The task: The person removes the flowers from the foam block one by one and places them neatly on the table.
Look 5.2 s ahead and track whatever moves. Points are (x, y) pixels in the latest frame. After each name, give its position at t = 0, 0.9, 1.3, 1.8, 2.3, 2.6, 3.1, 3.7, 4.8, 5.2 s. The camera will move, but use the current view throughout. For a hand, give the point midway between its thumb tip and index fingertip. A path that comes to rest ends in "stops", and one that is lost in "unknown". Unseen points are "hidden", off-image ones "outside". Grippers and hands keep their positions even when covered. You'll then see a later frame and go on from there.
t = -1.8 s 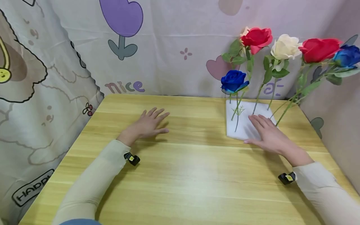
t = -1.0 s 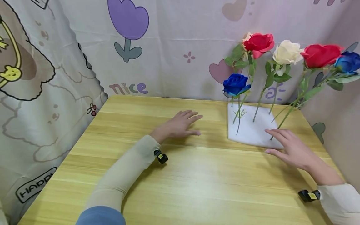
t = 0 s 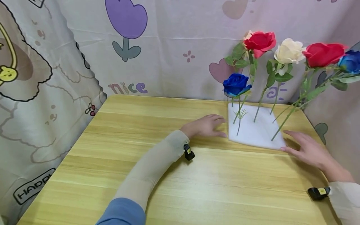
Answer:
white foam block: (254, 126) (254, 125) (253, 126) (249, 126) (242, 127) (236, 128) (225, 129) (214, 129) stops
short-stemmed blue rose: (237, 88) (237, 88) (235, 88) (228, 88) (220, 90) (211, 91) (194, 94) (177, 94) stops
coral-red rose: (259, 47) (259, 47) (258, 47) (250, 47) (241, 48) (232, 48) (214, 50) (197, 50) stops
peach rose: (248, 36) (248, 36) (247, 36) hidden hidden hidden hidden hidden (210, 51) (210, 51)
left hand: (225, 128) (235, 132) (233, 133) (228, 134) (221, 135) (214, 136) (202, 138) (191, 139) stops
right hand: (283, 141) (273, 139) (272, 140) (266, 140) (258, 142) (252, 142) (241, 142) (227, 140) stops

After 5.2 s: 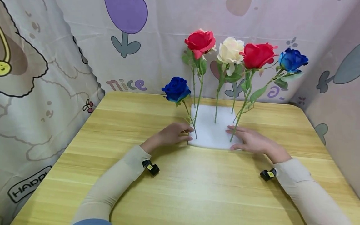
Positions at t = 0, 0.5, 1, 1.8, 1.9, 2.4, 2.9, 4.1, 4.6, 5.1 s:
short-stemmed blue rose: (177, 92) (177, 92) (178, 93) (184, 91) (183, 92) (182, 94) (184, 88) (172, 70) (172, 69) (175, 74)
left hand: (190, 136) (192, 135) (193, 135) (195, 135) (195, 135) (195, 135) (195, 133) (181, 124) (174, 124) (169, 129)

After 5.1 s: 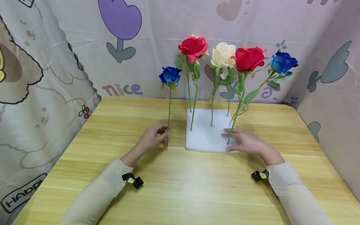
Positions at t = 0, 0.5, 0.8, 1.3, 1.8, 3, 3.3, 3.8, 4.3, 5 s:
short-stemmed blue rose: (170, 77) (175, 85) (176, 92) (179, 102) (182, 105) stops
left hand: (166, 132) (165, 135) (166, 138) (167, 139) (173, 141) (175, 128) (178, 125) (185, 121) (188, 119) (190, 122)

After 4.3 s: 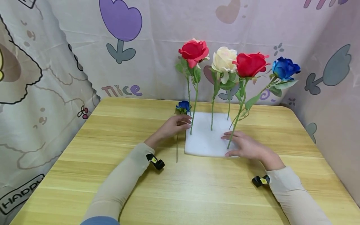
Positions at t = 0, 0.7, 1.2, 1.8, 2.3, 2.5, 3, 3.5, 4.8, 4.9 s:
coral-red rose: (193, 56) (193, 56) (194, 56) (194, 55) (192, 54) (193, 54) (189, 52) (191, 47) (175, 40) (174, 40)
left hand: (188, 123) (190, 125) (191, 126) (190, 125) (190, 125) (190, 125) (189, 124) (190, 122) (178, 121) (176, 121)

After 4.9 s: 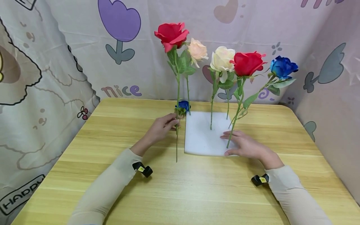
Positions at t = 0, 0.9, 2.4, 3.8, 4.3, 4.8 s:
coral-red rose: (172, 40) (165, 47) (170, 75) (170, 102) (169, 104) (167, 105)
left hand: (175, 121) (165, 128) (161, 140) (161, 151) (163, 152) (163, 154)

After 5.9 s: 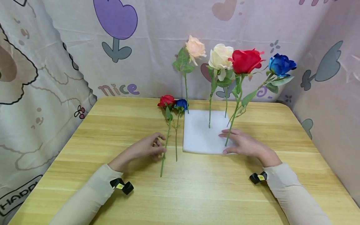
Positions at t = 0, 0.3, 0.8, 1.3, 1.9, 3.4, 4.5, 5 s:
peach rose: (195, 50) (195, 50) (195, 50) (195, 50) (195, 50) (201, 51) (205, 51) (205, 47)
left hand: (162, 146) (165, 139) (170, 127) (174, 117) (179, 109) (185, 99) (188, 103) (188, 102)

